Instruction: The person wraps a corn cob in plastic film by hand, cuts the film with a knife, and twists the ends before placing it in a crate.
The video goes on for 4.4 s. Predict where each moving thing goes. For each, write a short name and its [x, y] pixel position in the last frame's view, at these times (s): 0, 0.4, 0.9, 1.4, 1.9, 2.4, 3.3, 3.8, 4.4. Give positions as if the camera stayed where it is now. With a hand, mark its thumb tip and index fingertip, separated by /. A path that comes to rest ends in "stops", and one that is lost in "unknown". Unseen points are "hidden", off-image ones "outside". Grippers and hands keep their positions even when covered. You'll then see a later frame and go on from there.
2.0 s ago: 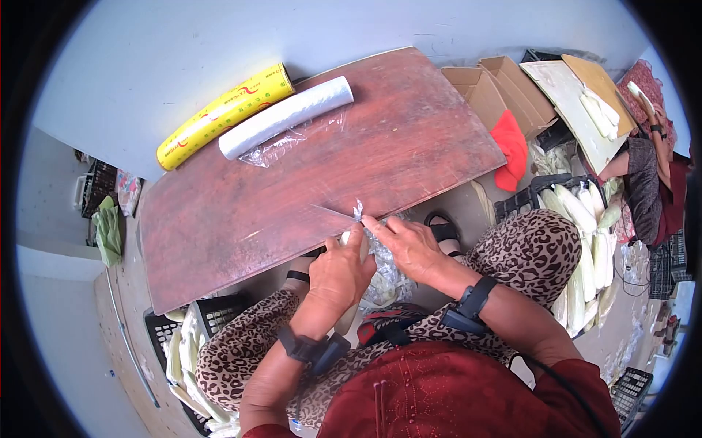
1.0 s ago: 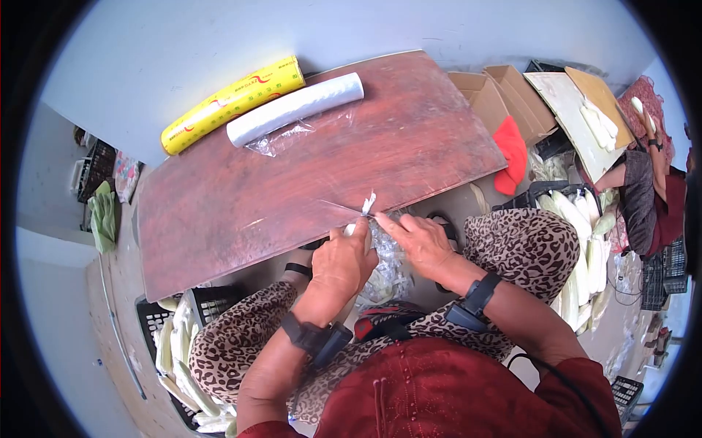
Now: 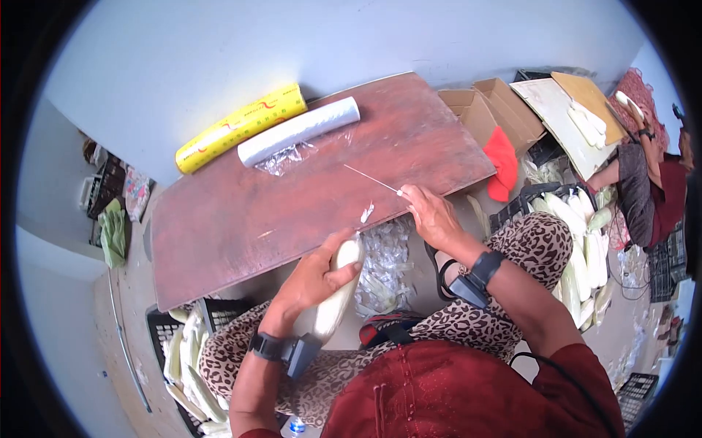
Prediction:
film-wrapped corn cob: [338, 289] [325, 281] [361, 275] [399, 225] [410, 212] [409, 210] [404, 215] [402, 203] [403, 204]
small knife with orange handle: [393, 189] [385, 164] [420, 143] stops
left hand: [359, 266]/[348, 234] [318, 248]/[347, 231] [345, 242]/[391, 244] [423, 245]/[404, 203] [420, 248]/[406, 195] [420, 248]/[404, 194] [422, 241]/[407, 199] [407, 238]/[395, 189] [428, 231]/[390, 149]
right hand: [414, 204]/[405, 188] [394, 187]/[387, 173] [402, 207]/[377, 200] [422, 184]/[419, 186] [425, 178]/[426, 175] [429, 178]/[432, 182] [412, 175]/[421, 171] [412, 175]/[425, 172] [410, 163]/[384, 155]

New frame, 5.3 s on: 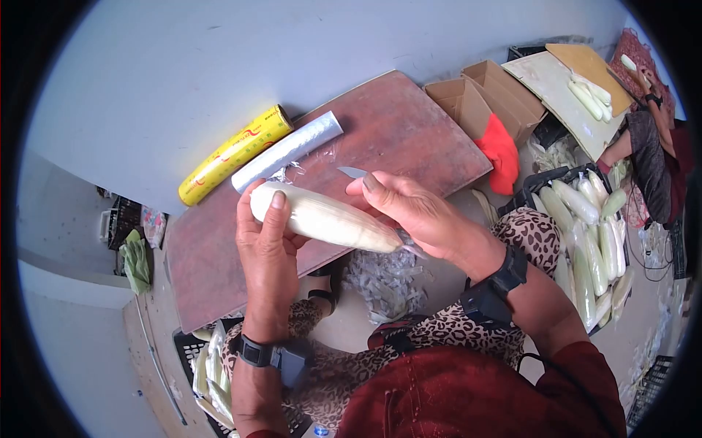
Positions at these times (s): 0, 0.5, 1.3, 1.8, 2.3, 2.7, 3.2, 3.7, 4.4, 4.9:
film-wrapped corn cob: [325, 218] [313, 213] [352, 224] [322, 204] [321, 213] [325, 208] [336, 205] [376, 162] [514, 149] [609, 236]
left hand: [276, 195]/[268, 179] [257, 203]/[267, 195] [340, 274]/[336, 235] [319, 255]/[307, 217] [305, 247]/[280, 205] [313, 255]/[297, 229] [309, 226]/[336, 231] [378, 217]/[350, 187] [515, 244]/[479, 148] [457, 260]/[462, 218]
right hand: [362, 186]/[348, 182] [367, 226]/[353, 199] [390, 215]/[375, 191] [416, 148]/[393, 180] [395, 160]/[396, 198] [398, 172]/[388, 164] [387, 169]/[380, 138] [361, 170]/[391, 122] [545, 103]/[521, 101] [600, 253]/[612, 217]

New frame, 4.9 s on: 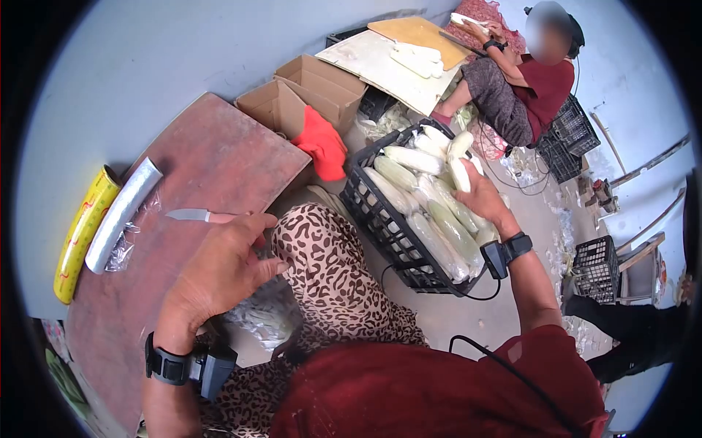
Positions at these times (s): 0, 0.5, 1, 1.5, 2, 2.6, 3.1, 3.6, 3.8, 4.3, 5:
pale corn cob in husk: hidden hidden hidden [412, 61] [412, 61] [412, 61] [405, 60] [377, 68] [328, 76] [153, 282] [117, 349]
left hand: [280, 269]/[272, 224] [276, 275]/[267, 236] [236, 334]/[226, 303] [220, 340]/[209, 311] [244, 313]/[232, 288] [243, 277]/[247, 245] [247, 248]/[248, 219] [240, 272]/[240, 237] [248, 247]/[234, 198] [125, 225]/[196, 233] [94, 284]/[153, 285]
right hand: [456, 195]/[457, 158] [449, 212]/[455, 192] [323, 148]/[322, 129] [216, 234]/[221, 222] [277, 116]/[276, 101] [404, 78]/[417, 69] [407, 73]/[424, 60] [393, 82]/[394, 65] [359, 88]/[350, 64] [197, 245]/[140, 240] [126, 321]/[115, 313]

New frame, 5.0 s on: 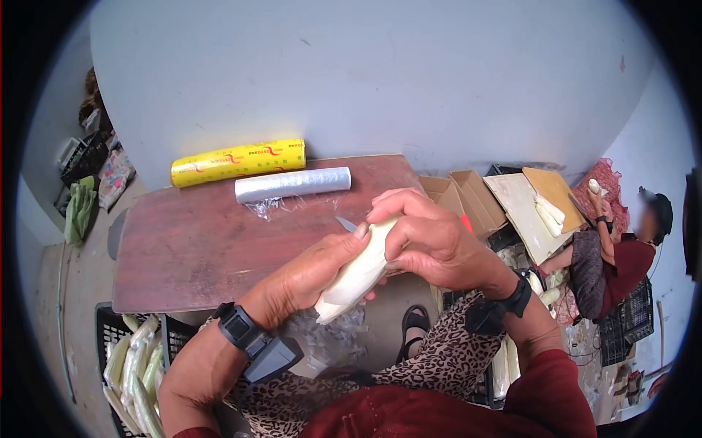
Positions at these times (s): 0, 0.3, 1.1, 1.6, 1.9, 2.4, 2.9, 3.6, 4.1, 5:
pale corn cob in husk: [358, 272] [384, 267] [387, 236] [395, 239] [388, 241] [399, 202] [425, 190] [398, 198] [359, 199] [354, 197]
left hand: [362, 221]/[389, 259] [392, 244]/[396, 263] [387, 221]/[390, 231] [384, 213]/[393, 231] [373, 206]/[390, 234] [404, 251]/[402, 270] [364, 265]/[360, 273] [274, 223]/[275, 227] [253, 216]/[254, 219] [263, 219]/[261, 222]
right hand: [390, 263]/[398, 253] [436, 189]/[434, 191] [388, 298]/[382, 285] [413, 236]/[372, 228] [398, 235]/[369, 226] [410, 183]/[378, 190] [419, 175]/[412, 177] [383, 199]/[386, 184] [346, 203]/[345, 194] [342, 201]/[342, 194]

